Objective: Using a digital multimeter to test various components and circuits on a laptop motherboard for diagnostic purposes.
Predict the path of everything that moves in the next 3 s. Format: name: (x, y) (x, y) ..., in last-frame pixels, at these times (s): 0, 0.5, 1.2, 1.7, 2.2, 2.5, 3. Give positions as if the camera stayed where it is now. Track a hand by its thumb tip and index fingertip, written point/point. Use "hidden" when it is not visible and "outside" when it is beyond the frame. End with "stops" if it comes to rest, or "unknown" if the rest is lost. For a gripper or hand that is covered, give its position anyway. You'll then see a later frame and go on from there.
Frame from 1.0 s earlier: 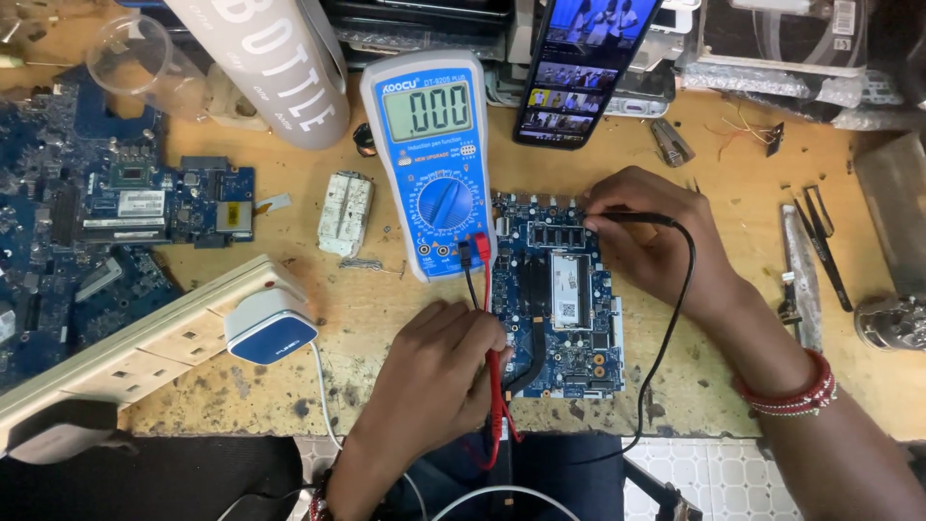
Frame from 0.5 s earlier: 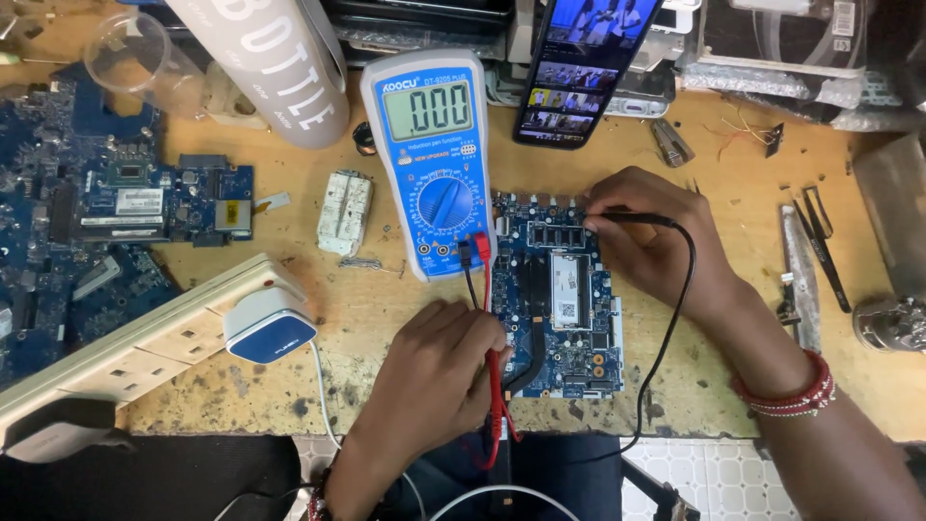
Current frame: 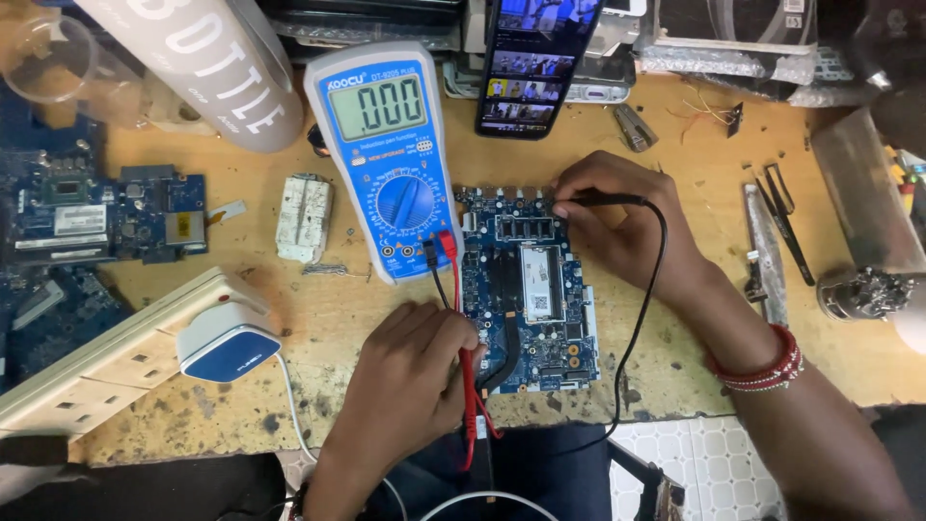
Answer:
right hand: (549, 206)/(552, 198) (549, 207)/(553, 200) (544, 216)/(548, 208) stops

